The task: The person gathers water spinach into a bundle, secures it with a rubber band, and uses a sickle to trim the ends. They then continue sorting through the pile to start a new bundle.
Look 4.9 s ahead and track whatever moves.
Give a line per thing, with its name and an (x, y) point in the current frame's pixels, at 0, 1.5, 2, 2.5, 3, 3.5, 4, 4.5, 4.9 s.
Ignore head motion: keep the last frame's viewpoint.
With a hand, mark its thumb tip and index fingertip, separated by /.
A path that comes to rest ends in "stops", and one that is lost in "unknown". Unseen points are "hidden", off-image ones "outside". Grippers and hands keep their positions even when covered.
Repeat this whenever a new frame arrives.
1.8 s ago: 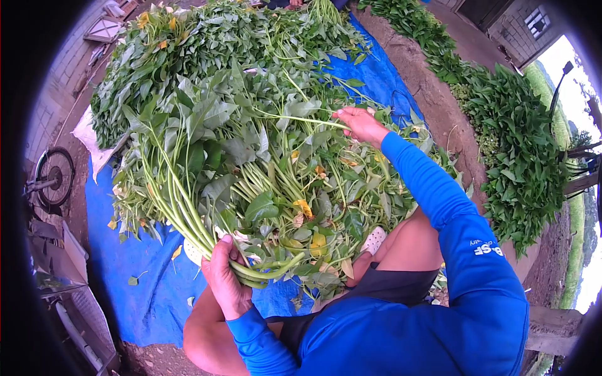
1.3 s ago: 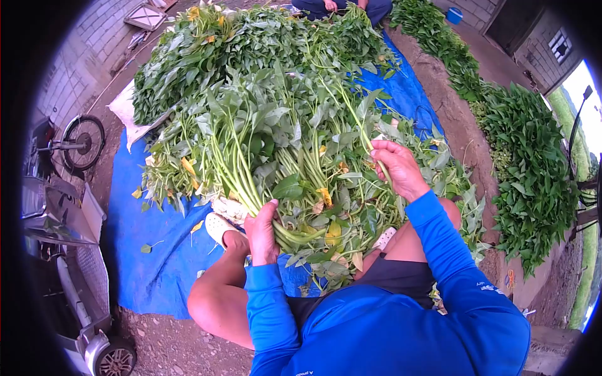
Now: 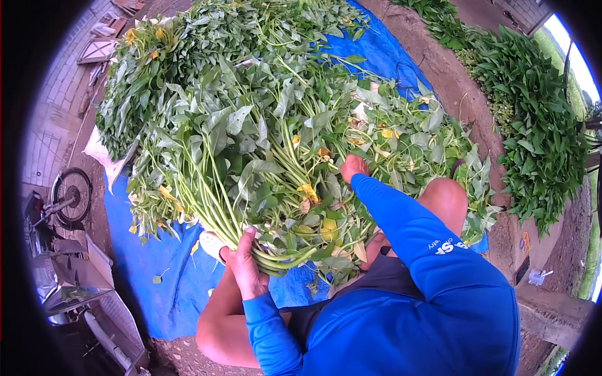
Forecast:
bundle of water spinach: (214, 188) (215, 191) (215, 192) (219, 179) (238, 190) (235, 192) (244, 186) (211, 206) (202, 209)
forked water spinach stem: (327, 155) (325, 94) (308, 101) (276, 121) hidden hidden hidden hidden hidden
left hand: (245, 230)/(247, 228) (255, 232)/(255, 223) (257, 231)/(254, 221) (271, 219)/(268, 212) (275, 215)/(276, 213) (281, 221)/(277, 221) (287, 228)/(282, 224) (248, 221)/(252, 229) (246, 218)/(248, 225)
right hand: (344, 165)/(346, 162) (343, 142)/(346, 141) (334, 148)/(330, 141) (296, 178)/(296, 160) (283, 226)/(281, 223) (236, 179)/(249, 154) (261, 167)/(268, 158) (292, 251)/(289, 244) (309, 263)/(305, 256)

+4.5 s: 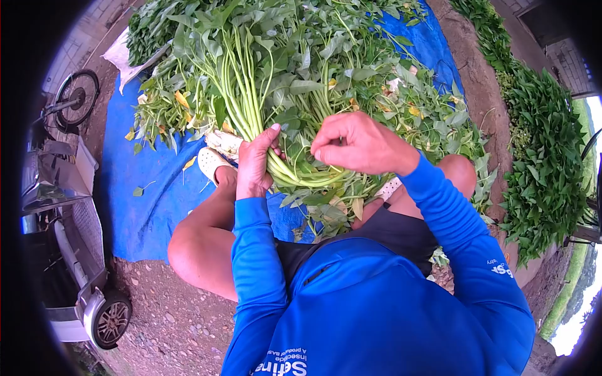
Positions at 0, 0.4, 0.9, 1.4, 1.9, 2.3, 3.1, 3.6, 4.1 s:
bundle of water spinach: (245, 99) (236, 95) (230, 78) (217, 85) (241, 80) (239, 86) (219, 87) (226, 87) (229, 84)
long branching water spinach stem: hidden hidden hidden hidden hidden hidden (329, 77) (341, 56) outside
left hand: (277, 125)/(276, 135) (275, 122)/(273, 131) (263, 117)/(259, 124) (243, 121)/(241, 132) (249, 126)/(250, 135) (259, 126)/(259, 135) (251, 121)/(248, 134) (258, 123)/(257, 134) (267, 121)/(266, 131)
right hand: (323, 156)/(318, 152) (327, 183)/(326, 174) (315, 187)/(302, 170) (346, 225)/(348, 219) (318, 183)/(309, 174) (311, 183)/(311, 176) (329, 104)/(326, 102) (341, 79)/(340, 79) (388, 37)/(387, 31)

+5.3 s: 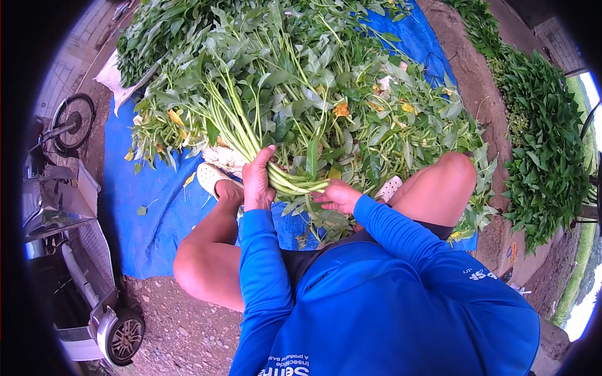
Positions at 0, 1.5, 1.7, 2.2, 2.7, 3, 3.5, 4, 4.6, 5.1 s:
bundle of water spinach: (235, 120) (237, 118) (240, 123) (250, 118) (243, 115) (243, 114) (228, 119) (223, 114) (225, 108) (230, 117)
large-leaved water spinach stem: hidden hidden hidden hidden hidden hidden (294, 57) (307, 56) (322, 35) (243, 73)
left hand: (271, 147)/(272, 152) (272, 144)/(278, 148) (278, 146)/(272, 142) (286, 146)/(272, 144) (279, 145)/(273, 144) (284, 148)/(274, 139) (268, 153)/(265, 151) (263, 146)/(259, 144) (269, 144)/(263, 141) (271, 141)/(273, 143)
right hand: (313, 187)/(309, 187) (297, 171)/(287, 159) (294, 172)/(287, 162) (307, 157)/(303, 151) (341, 150)/(338, 138) (268, 132)/(272, 122) (259, 119)/(257, 119) (332, 90)/(338, 80) (346, 79)/(344, 73) (288, 122)/(286, 113)

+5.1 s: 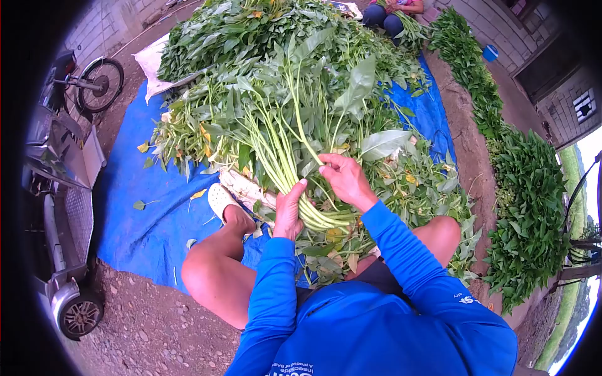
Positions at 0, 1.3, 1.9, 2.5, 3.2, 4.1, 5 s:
bundle of water spinach: (273, 150) (253, 143) (246, 138) (235, 140) (219, 154) (215, 137) (226, 145)
handful of leafy water spinach stems: hidden hidden hidden (333, 150) (333, 150) (329, 118) (334, 130)
left hand: (304, 182)/(303, 185) (283, 175)/(282, 180) (280, 176)/(278, 182) (270, 173)/(270, 179) (249, 166)/(248, 174) (255, 166)/(257, 173) (262, 172)/(262, 178)
right hand: (322, 170)/(320, 162) (330, 234)/(331, 224) (327, 226)/(330, 226) (371, 200)/(367, 196) (386, 196)/(382, 194) (338, 137)/(332, 133) (295, 159)/(301, 156)

